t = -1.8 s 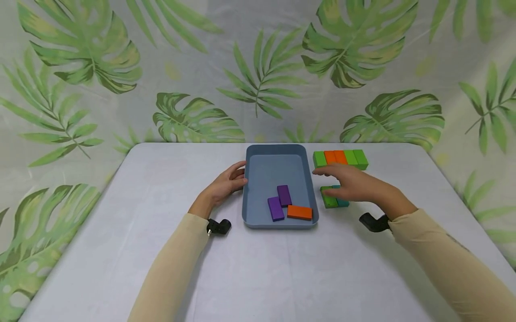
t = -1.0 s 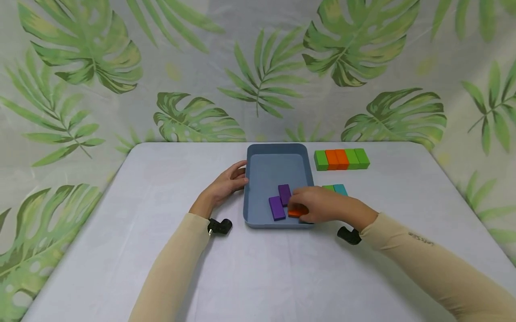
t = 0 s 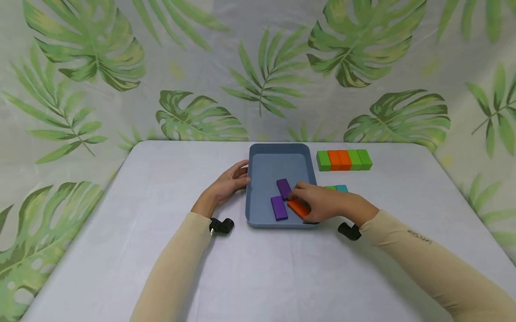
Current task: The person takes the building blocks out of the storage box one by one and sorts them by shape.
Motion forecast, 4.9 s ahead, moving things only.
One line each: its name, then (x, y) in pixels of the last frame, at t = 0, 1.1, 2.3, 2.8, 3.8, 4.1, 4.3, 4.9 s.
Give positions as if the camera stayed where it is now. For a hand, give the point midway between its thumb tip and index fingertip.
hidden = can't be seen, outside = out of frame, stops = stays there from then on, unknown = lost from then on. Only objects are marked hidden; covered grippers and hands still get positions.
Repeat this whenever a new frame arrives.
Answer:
orange flat block: (298, 208) (296, 198) (344, 172) (369, 174) (364, 194) (355, 194) stops
right hand: (298, 210) (294, 197) (342, 173) (367, 175) (362, 193) (352, 194) stops

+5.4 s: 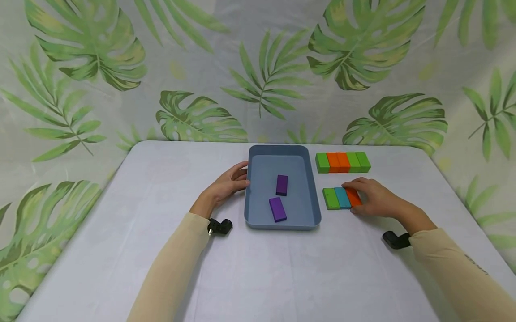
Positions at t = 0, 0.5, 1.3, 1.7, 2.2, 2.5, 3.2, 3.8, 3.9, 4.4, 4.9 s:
purple flat block: (277, 209) (277, 209) (277, 209) (277, 209) (277, 210) (276, 211) (275, 203) (280, 191) (282, 190) (296, 186) (323, 180)
right hand: (348, 197) (342, 183) (299, 176) (278, 194) (276, 210) (277, 211) (275, 201) (280, 191) (281, 190) (295, 186) (323, 180)

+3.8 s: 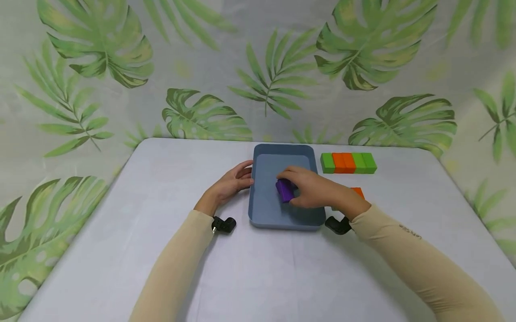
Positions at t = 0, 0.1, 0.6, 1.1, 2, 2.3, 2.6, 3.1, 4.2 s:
purple flat block: (285, 191) (286, 189) (301, 185) (329, 180) (383, 185) (382, 188) (377, 192) (372, 197) (370, 197)
right hand: (285, 190) (286, 189) (300, 186) (329, 180) (381, 185) (380, 188) (377, 191) (370, 195) (369, 197)

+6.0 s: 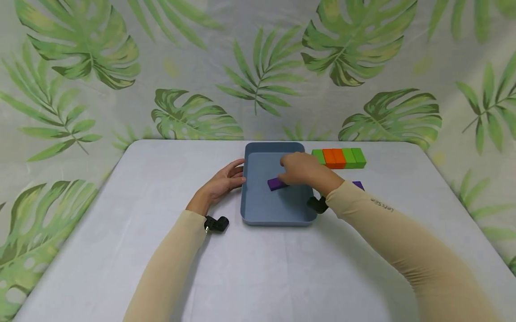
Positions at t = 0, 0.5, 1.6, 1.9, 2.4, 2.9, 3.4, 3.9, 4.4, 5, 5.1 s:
dark purple flat block: (278, 183) (274, 187) (271, 183) (271, 183) (271, 183) (276, 176) (284, 171) (304, 173) (330, 172) (378, 178) (383, 179)
right hand: (284, 172) (278, 183) (272, 181) (272, 181) (273, 182) (277, 177) (284, 171) (305, 172) (330, 172) (376, 178) (381, 180)

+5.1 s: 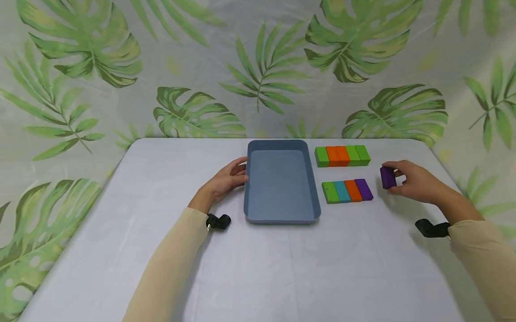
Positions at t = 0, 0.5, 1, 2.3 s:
dark purple flat block: (388, 177) (383, 182) (377, 184) (375, 188)
right hand: (385, 178) (381, 182) (378, 183) (373, 186)

